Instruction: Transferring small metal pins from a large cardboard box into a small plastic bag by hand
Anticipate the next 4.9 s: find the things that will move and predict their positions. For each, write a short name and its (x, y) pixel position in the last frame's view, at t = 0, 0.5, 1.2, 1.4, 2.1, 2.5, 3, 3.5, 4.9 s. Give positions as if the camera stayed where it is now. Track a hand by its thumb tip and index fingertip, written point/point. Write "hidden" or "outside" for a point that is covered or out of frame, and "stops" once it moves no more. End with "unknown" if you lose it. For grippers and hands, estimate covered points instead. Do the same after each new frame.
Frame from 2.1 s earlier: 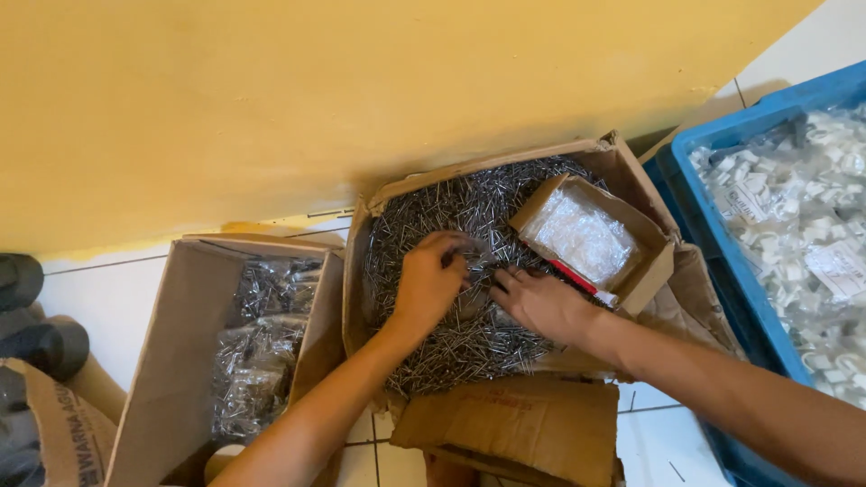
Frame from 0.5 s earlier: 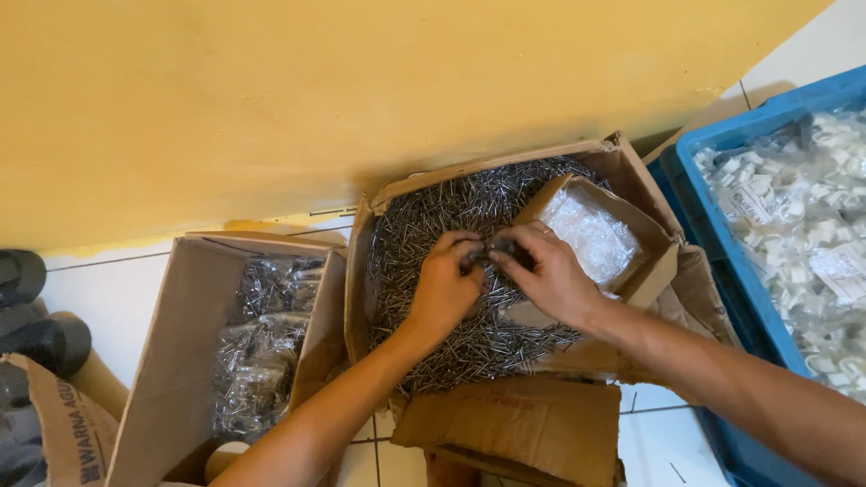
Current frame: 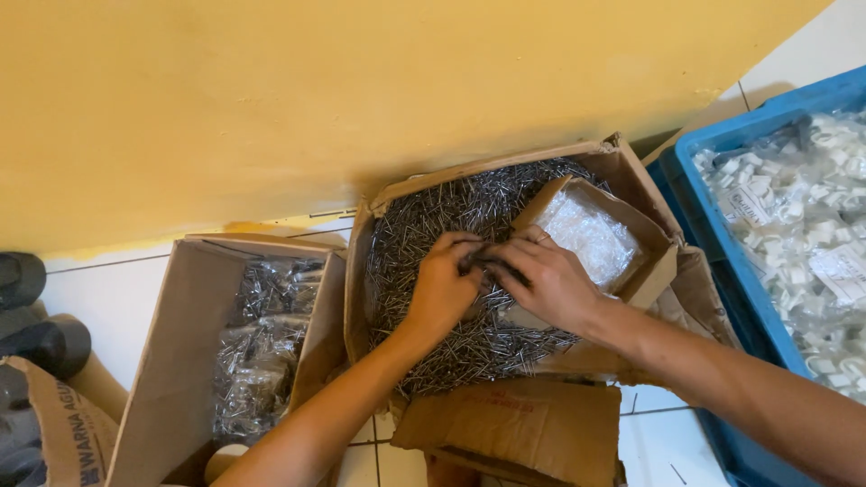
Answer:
right hand: (492, 271)/(486, 257) (501, 302)/(497, 290) (512, 299)/(499, 287) (498, 278)/(490, 264) (489, 261)/(489, 234) (501, 287)/(494, 271) (518, 305)/(504, 297) (504, 298)/(498, 287) (490, 254)/(483, 237)

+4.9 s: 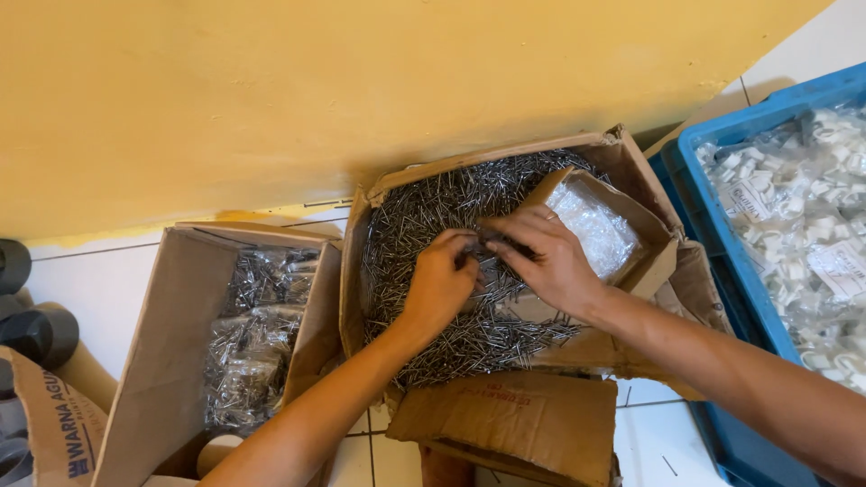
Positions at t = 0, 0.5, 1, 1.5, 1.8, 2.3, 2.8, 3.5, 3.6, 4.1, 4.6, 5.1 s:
pinch of metal pins: hidden hidden hidden hidden hidden hidden hidden (500, 246) (502, 240) (490, 235) (484, 239) (482, 241)
right hand: (490, 246)/(483, 228) (506, 305)/(500, 292) (526, 303)/(510, 293) (509, 252)/(507, 239) (501, 274)/(488, 263) (530, 300)/(514, 272) (520, 284)/(514, 276) (509, 255)/(509, 235) (505, 249)/(505, 230) (498, 242)/(495, 224) (498, 247)/(493, 228) (494, 248)/(489, 231)

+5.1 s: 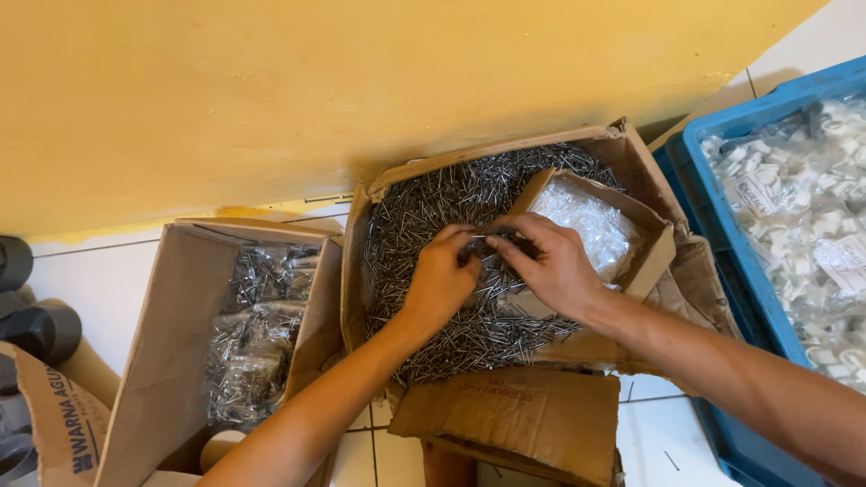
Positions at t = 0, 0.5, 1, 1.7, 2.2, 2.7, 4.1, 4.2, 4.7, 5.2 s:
right hand: (495, 245)/(491, 227) (494, 244)/(489, 226) (498, 241)/(491, 225) (494, 247)/(487, 227) (494, 290)/(489, 267) (528, 303)/(506, 294) (503, 247)/(491, 231) (504, 242)/(492, 225) (498, 262)/(484, 244) (498, 267)/(483, 251)

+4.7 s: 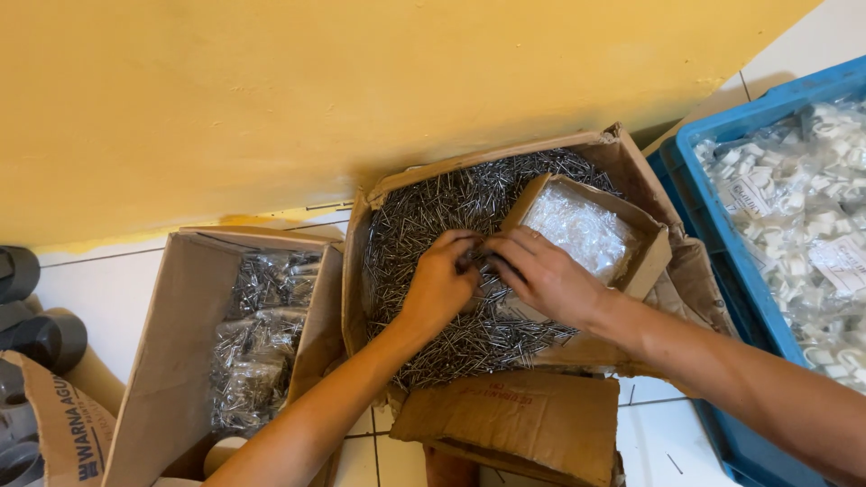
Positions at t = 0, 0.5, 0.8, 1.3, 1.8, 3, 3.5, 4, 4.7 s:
right hand: (496, 265)/(481, 247) (496, 270)/(481, 254) (496, 265)/(477, 248) (492, 313)/(481, 301) (514, 313)/(490, 303) (492, 257)/(492, 242) (490, 294)/(483, 276) (525, 316)/(501, 303) (506, 283)/(495, 270)

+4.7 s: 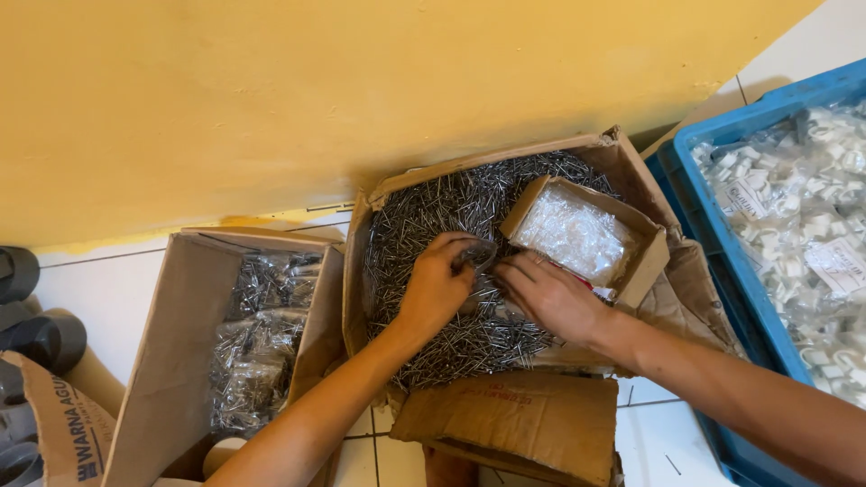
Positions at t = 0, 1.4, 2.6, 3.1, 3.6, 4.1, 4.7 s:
small clear plastic bag: (479, 260) (481, 263) (488, 292) (491, 308) (438, 288) (469, 276) (470, 274)
left hand: (469, 271)/(482, 249) (473, 276)/(482, 251) (486, 300)/(494, 281) (486, 318)/(493, 297) (432, 300)/(440, 273) (448, 274)/(464, 255) (453, 275)/(468, 252)
right hand: (506, 284)/(495, 271) (493, 250)/(491, 234) (530, 321)/(523, 301) (527, 295)/(530, 285) (461, 285)/(455, 269) (505, 283)/(508, 267) (502, 336)/(478, 320)

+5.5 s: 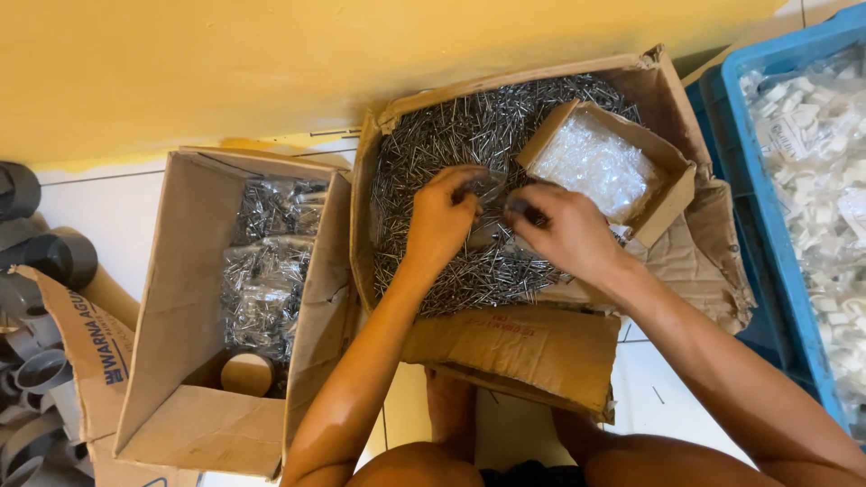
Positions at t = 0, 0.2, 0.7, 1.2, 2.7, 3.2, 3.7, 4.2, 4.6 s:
right hand: (511, 223)/(505, 203) (513, 198)/(509, 180) (508, 225)/(506, 202) (526, 238)/(505, 227) (533, 247)/(515, 228) (519, 232)/(525, 218) (518, 205)/(521, 190) (509, 181)/(501, 165) (506, 189)/(497, 176)

